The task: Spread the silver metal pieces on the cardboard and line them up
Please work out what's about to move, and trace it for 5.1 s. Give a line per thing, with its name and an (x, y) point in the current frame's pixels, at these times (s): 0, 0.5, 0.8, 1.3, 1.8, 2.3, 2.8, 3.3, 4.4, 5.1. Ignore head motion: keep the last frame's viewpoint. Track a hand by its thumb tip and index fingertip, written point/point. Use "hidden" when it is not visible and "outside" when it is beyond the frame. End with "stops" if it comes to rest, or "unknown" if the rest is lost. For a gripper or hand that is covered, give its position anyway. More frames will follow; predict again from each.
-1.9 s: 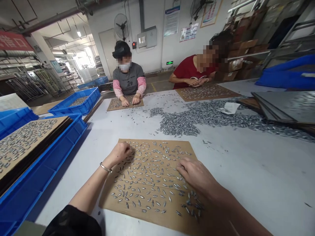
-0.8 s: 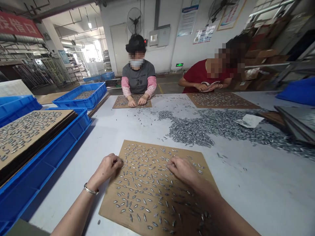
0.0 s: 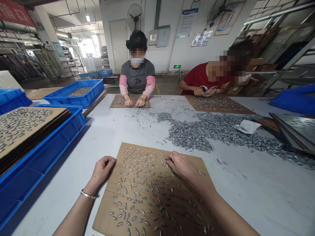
small silver metal pieces: (165, 158) (161, 157) (162, 162) (162, 164) (171, 164) (165, 162) (172, 161) (170, 165) (164, 155) (165, 156)
right hand: (169, 160)/(169, 165) (164, 157)/(165, 162) (165, 162)/(165, 166) (164, 167)/(166, 174) (174, 165)/(175, 171) (170, 164)/(170, 169) (175, 163)/(177, 169) (173, 164)/(174, 171) (167, 156)/(167, 160) (167, 157)/(169, 160)

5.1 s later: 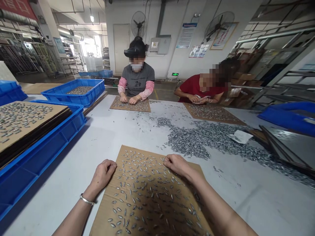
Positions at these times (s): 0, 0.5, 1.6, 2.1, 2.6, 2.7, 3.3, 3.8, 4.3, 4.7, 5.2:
small silver metal pieces: (164, 161) (160, 157) (163, 159) (159, 154) (171, 158) (172, 161) (166, 159) (164, 157) (165, 158) (171, 161) (167, 160)
right hand: (167, 162)/(169, 166) (161, 159)/(162, 163) (166, 162)/(168, 166) (160, 156)/(160, 159) (174, 158)/(175, 163) (175, 161)/(176, 166) (171, 163)/(170, 164) (165, 159)/(167, 162) (166, 160)/(168, 163) (172, 160)/(175, 165) (167, 161)/(169, 166)

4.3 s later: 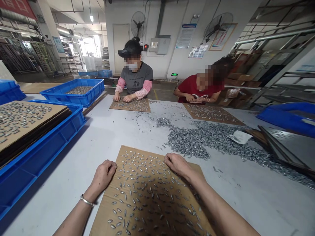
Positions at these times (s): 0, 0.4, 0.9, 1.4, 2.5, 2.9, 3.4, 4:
small silver metal pieces: (165, 159) (171, 161) (167, 160) (167, 160) (172, 157) (170, 157) (166, 156) (174, 158)
right hand: (166, 160)/(168, 163) (172, 160)/(175, 166) (167, 162)/(169, 166) (167, 162)/(170, 165) (174, 158)/(175, 163) (173, 158)/(173, 162) (168, 157)/(169, 162) (177, 161)/(176, 162)

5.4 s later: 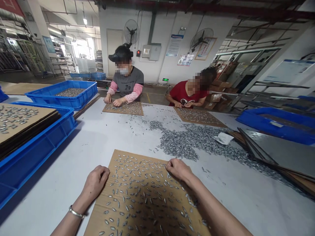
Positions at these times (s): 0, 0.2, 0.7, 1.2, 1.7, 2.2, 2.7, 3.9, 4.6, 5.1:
small silver metal pieces: (166, 167) (165, 167) (169, 164) (169, 165) (171, 167) (169, 168) (171, 164) (167, 175) (173, 170) (165, 173)
right hand: (169, 167)/(172, 171) (168, 166)/(171, 171) (171, 164)/(174, 170) (172, 166)/(173, 171) (173, 167)/(173, 172) (169, 167)/(171, 172) (173, 165)/(172, 169) (170, 174)/(171, 180) (174, 169)/(176, 175) (170, 173)/(169, 178)

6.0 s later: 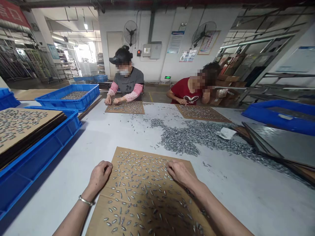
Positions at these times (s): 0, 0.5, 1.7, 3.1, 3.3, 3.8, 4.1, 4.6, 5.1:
small silver metal pieces: (167, 167) (167, 166) (171, 167) (172, 159) (171, 158) (175, 165) (174, 164) (173, 161) (180, 160)
right hand: (170, 167)/(171, 173) (168, 166)/(169, 171) (174, 166)/(174, 171) (174, 160)/(174, 163) (173, 159)/(172, 162) (179, 167)/(178, 171) unknown

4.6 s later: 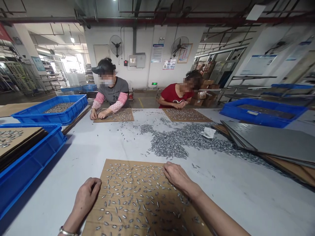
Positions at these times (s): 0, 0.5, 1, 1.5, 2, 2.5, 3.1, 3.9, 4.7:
small silver metal pieces: (164, 169) (171, 167) (167, 165) (173, 171) (168, 168) (174, 174) (172, 167) (181, 176) (182, 176)
right hand: (165, 169)/(166, 174) (174, 168)/(174, 172) (167, 163)/(168, 167) (176, 170)/(178, 176) (169, 169)/(173, 173) (176, 175)/(178, 180) (176, 169)/(174, 173) (183, 177)/(185, 181) (186, 179)/(185, 181)

